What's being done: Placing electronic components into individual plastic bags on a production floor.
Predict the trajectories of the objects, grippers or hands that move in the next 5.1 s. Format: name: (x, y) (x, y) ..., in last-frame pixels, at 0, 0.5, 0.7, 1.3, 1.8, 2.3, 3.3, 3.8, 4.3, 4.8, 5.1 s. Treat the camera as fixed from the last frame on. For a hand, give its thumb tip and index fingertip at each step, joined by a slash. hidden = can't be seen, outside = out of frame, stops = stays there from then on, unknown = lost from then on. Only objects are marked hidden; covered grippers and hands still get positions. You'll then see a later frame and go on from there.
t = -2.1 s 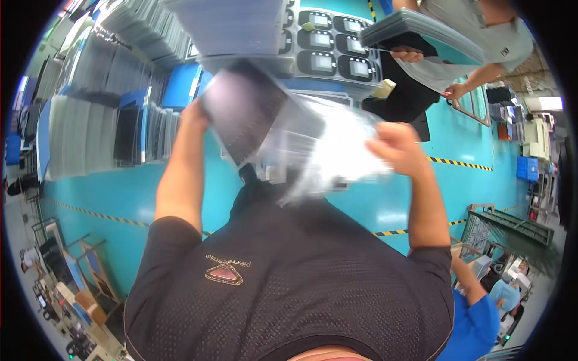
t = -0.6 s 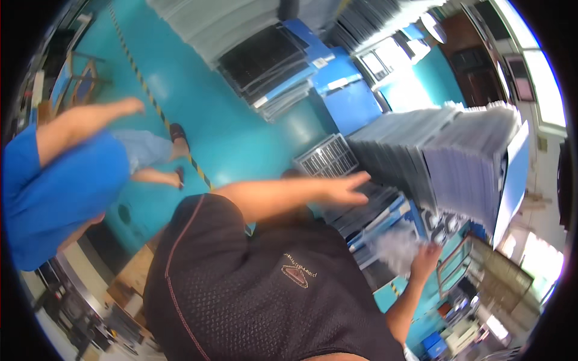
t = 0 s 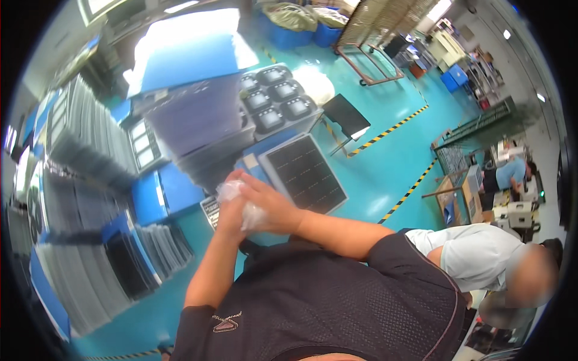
black gridded panel: (304, 175) (304, 175) (304, 175) (304, 175) (309, 184) (307, 184) (305, 183) (310, 187) (213, 214) (193, 294) (137, 289)
bunch of clear plastic bags: (242, 203) (348, 161) hidden hidden hidden hidden hidden hidden hidden hidden hidden
bunch of clear plastic bags: hidden hidden hidden hidden hidden hidden hidden hidden (288, 198) (311, 183) (305, 185)
left hand: (242, 196)/(236, 172) (345, 180)/(320, 151) (325, 210)/(305, 190) (299, 230)/(279, 221) (300, 220)/(273, 214) (298, 224)/(274, 210) (261, 253)/(244, 244) (275, 173)/(268, 169) (172, 236)/(178, 227) (150, 290)/(155, 293) (100, 278)/(92, 285)
right hand: (250, 231)/(241, 185) (357, 174)/(357, 136) unknown

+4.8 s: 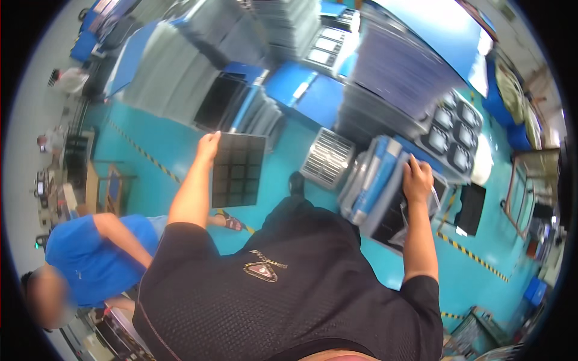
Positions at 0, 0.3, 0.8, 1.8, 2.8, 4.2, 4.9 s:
black gridded panel: (238, 170) (205, 122) (218, 105) (218, 105) hidden hidden hidden
black gridded panel: (403, 215) (403, 215) (403, 215) (382, 188) (213, 106) stops
black gridded panel: hidden hidden hidden (401, 217) (401, 217) (403, 206) (239, 176)
bunch of clear plastic bags: (411, 209) (406, 205) (413, 202) (408, 232) (401, 200) (413, 216) (402, 201)
left hand: (214, 132)/(215, 137) (187, 87)/(174, 85) (260, 180)/(261, 171) (366, 125)/(370, 129) (199, 87)/(185, 86) (401, 140)/(402, 143) (217, 137)/(220, 142)
right hand: (405, 163)/(411, 153) (405, 163)/(410, 154) (405, 163)/(409, 156) (407, 195)/(418, 204) (405, 168)/(409, 157) (412, 177)/(419, 184) (397, 162)/(406, 149)

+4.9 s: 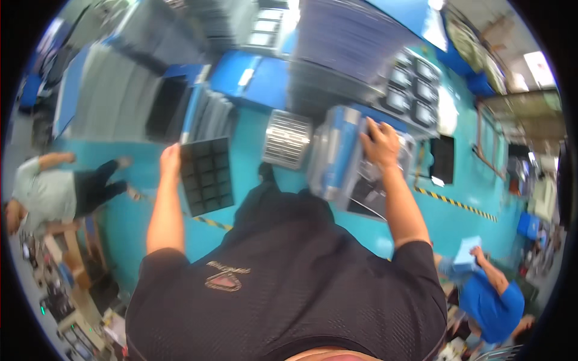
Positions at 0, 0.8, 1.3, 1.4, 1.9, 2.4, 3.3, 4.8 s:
black gridded panel: (207, 176) (173, 107) (173, 107) (173, 107) (173, 107) (173, 107) hidden hidden
black gridded panel: (377, 180) (377, 180) (377, 180) (384, 182) (256, 140) (212, 170) (174, 107) (174, 107)
black gridded panel: hidden hidden hidden hidden (383, 184) (383, 184) (383, 184) (268, 122)
bunch of clear plastic bags: (377, 173) (379, 177) (381, 172) (384, 179) (406, 201) (396, 164) (398, 158) (382, 180)
left hand: (177, 142)/(181, 146) (219, 159)/(216, 148) (336, 148)/(336, 139) (367, 139)/(367, 136) (218, 116)/(228, 116) (187, 138)/(189, 141) (226, 167)/(220, 154) (224, 108)/(234, 105)
right hand: (365, 135)/(373, 120) (373, 136)/(374, 127) (379, 131)/(382, 133) (385, 135)/(388, 137) (446, 185)/(453, 197) (379, 135)/(378, 120) (379, 140)/(382, 136) (405, 194)/(418, 197)

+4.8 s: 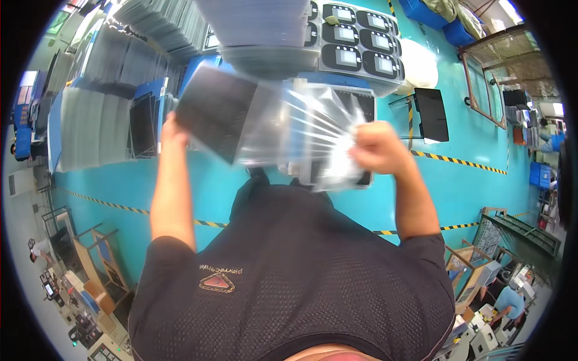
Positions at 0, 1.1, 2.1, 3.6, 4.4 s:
black gridded panel: (219, 113) (145, 124) (145, 124) (145, 124) hidden
black gridded panel: (341, 137) (341, 137) (342, 138) (147, 165) (128, 121)
bunch of clear plastic bags: (321, 135) (345, 127) (338, 126) (328, 135) (328, 135)
left hand: (177, 111)/(186, 106) (148, 132)/(140, 127) (272, 140)/(271, 128) (136, 137)/(138, 139) (212, 171)/(211, 162)
right hand: (353, 145)/(373, 145) (325, 101)/(324, 87) (316, 88)/(319, 85) (317, 101)/(320, 87) (323, 93)/(322, 90)

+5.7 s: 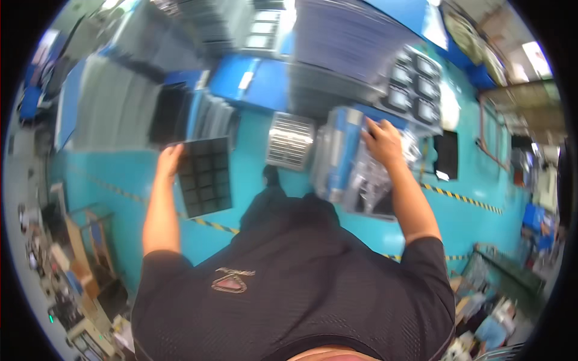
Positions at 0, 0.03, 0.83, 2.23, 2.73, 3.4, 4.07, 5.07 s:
black gridded panel: (204, 176) (208, 173) (174, 112) (174, 112) hidden hidden hidden hidden
black gridded panel: (379, 180) (379, 180) (379, 180) (216, 165) (170, 123) stops
black gridded panel: hidden hidden hidden (384, 180) (384, 180) (384, 180) (318, 142) (191, 177)
bunch of clear plastic bags: (377, 173) (380, 174) (379, 170) (374, 170) (375, 171) (374, 169) (377, 186) (370, 173)
left hand: (184, 143)/(187, 148) (186, 141)/(188, 146) (222, 171)/(217, 155) (182, 136)/(187, 136) (149, 98)/(134, 97) (343, 156)/(344, 143) (265, 110)/(271, 109) (167, 143)/(170, 144)
right hand: (367, 134)/(371, 119) (370, 135)/(374, 122) (373, 133)/(374, 127) (368, 135)/(374, 120) (377, 134)/(380, 129) (375, 127)/(377, 126) (403, 179)/(417, 186) (364, 137)/(371, 119)

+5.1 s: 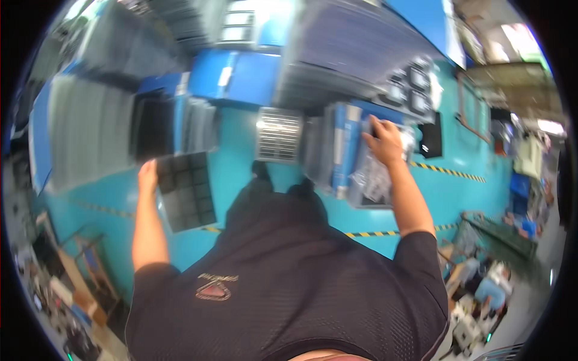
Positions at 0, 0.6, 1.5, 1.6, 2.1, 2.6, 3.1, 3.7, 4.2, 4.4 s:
black gridded panel: (186, 191) (155, 128) (155, 128) (155, 128) (155, 128) (155, 128) (155, 128) hidden hidden hidden
black gridded panel: (377, 170) (377, 170) (377, 170) (377, 170) (384, 165) (258, 143) (207, 188) (158, 124) stops
bunch of clear plastic bags: (377, 170) (380, 165) (374, 157) (373, 156) (384, 168) (412, 201) (375, 163) (379, 163) (378, 162) (377, 158)
left hand: (154, 160)/(157, 160) (187, 157)/(179, 147) (360, 159)/(359, 148) (352, 155)/(350, 144) (370, 130)/(363, 121) (215, 133)/(224, 130) (174, 162)/(179, 164) (179, 151)/(169, 139) (239, 199)/(233, 191) (247, 198)/(241, 190)
right hand: (368, 134)/(374, 117) (374, 127)/(374, 118) (369, 117)/(369, 114) (369, 119)/(370, 116) (388, 131)/(389, 130) (435, 180)/(439, 178) (370, 129)/(372, 116) (377, 130)/(379, 123) (372, 129)/(376, 126) (369, 127)/(373, 121)

